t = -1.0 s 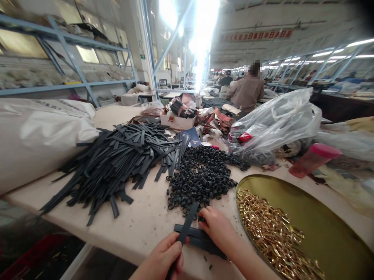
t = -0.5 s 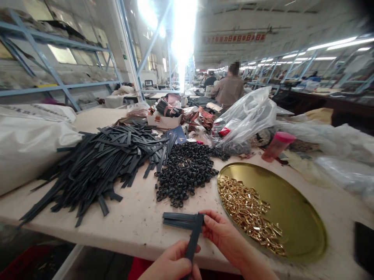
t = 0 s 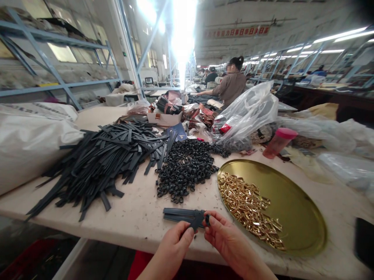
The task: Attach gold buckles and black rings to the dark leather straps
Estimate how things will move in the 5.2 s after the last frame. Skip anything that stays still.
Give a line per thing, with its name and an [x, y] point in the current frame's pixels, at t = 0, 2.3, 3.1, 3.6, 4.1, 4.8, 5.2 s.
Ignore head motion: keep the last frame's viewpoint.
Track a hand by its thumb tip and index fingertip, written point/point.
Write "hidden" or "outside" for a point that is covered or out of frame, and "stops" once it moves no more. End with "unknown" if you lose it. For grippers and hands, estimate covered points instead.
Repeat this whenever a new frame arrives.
dark leather strap: [193, 226] [201, 219] [194, 230] [181, 219] [187, 227] [192, 244] [189, 245]
left hand: [196, 227]/[198, 236] [207, 222]/[205, 227] [197, 232]/[196, 238] [187, 225]/[185, 233] [196, 234]/[195, 237] [193, 246]/[196, 255] [193, 247]/[196, 259]
right hand: [209, 217]/[207, 215] [225, 188]/[228, 195] [190, 255]/[190, 242] [195, 232]/[191, 234] [195, 243]/[191, 234] [204, 234]/[202, 228] [198, 236]/[196, 234]

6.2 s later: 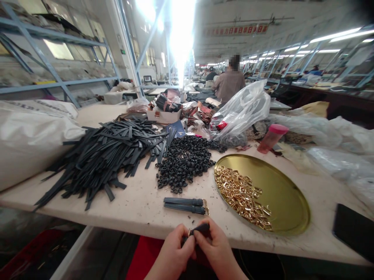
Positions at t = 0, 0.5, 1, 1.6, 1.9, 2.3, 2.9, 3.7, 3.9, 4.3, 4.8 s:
dark leather strap: [192, 234] [188, 212] [180, 196] [186, 206] [185, 211] [184, 215] [185, 209] [196, 225] [198, 236] [196, 244] [194, 228]
gold buckle: [190, 232] hidden hidden hidden hidden hidden [186, 209] [209, 216] [212, 231] [208, 238] [207, 225]
black ring: hidden hidden [192, 182] [196, 198] [194, 205] [191, 211] [191, 210] [202, 220] [205, 231] hidden hidden
left hand: [197, 235]/[191, 243] [191, 212]/[191, 214] [183, 196]/[184, 202] [188, 205]/[190, 209] [188, 212]/[189, 219] [188, 216]/[190, 224] [187, 212]/[185, 208] [196, 232]/[196, 227] [198, 242]/[198, 235] [196, 243]/[199, 235] [197, 234]/[195, 243]
right hand: [195, 232]/[198, 234] [197, 188]/[196, 199] [194, 182]/[192, 182] [198, 199]/[199, 199] [193, 210]/[199, 210] [192, 213]/[191, 212] [196, 203]/[192, 211] [198, 220]/[200, 214] [200, 233]/[199, 233] [199, 236]/[198, 239] [200, 222]/[198, 225]

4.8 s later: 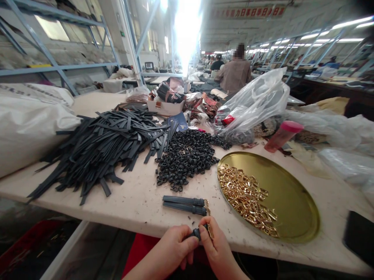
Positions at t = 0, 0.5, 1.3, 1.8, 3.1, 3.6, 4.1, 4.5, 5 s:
dark leather strap: [196, 234] [195, 231] [193, 248] [196, 239] [182, 199] stops
gold buckle: [209, 230] [210, 226] [212, 234] [205, 234] hidden [202, 196] stops
black ring: hidden hidden [200, 243] hidden [193, 196] [197, 195] stops
dark leather strap: hidden hidden hidden hidden [130, 156] [149, 172] [187, 204] [181, 200] [194, 203]
black ring: hidden hidden hidden hidden hidden hidden hidden [200, 174] [205, 189]
left hand: [198, 241]/[196, 250] [197, 239]/[195, 245] [198, 237]/[196, 256] [196, 244]/[193, 256] [129, 150]/[126, 148] [151, 186]/[154, 182] [188, 212]/[192, 216] [185, 201]/[187, 202] [191, 206]/[197, 211]
right hand: [202, 227]/[199, 230] [202, 223]/[198, 227] [204, 233]/[197, 235] [200, 235]/[191, 229] [198, 195]/[196, 188] [206, 193]/[204, 186] [192, 187]/[190, 195] [199, 174]/[200, 177] [208, 188]/[203, 183]

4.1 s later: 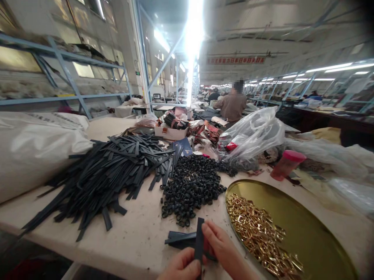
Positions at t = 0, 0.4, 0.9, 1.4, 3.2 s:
dark leather strap: [199, 245] [191, 239] [207, 244] [209, 268] [207, 264]
black ring: hidden [208, 205] [217, 226] [219, 259] hidden
left hand: [202, 257]/[205, 261] [197, 241]/[197, 242] [204, 248]/[210, 254] [210, 278]/outside [213, 273]/outside
right hand: [203, 222]/[201, 232] [207, 205]/[209, 208] [220, 224]/[214, 217] [219, 259]/[214, 251] [246, 217]/[244, 221]

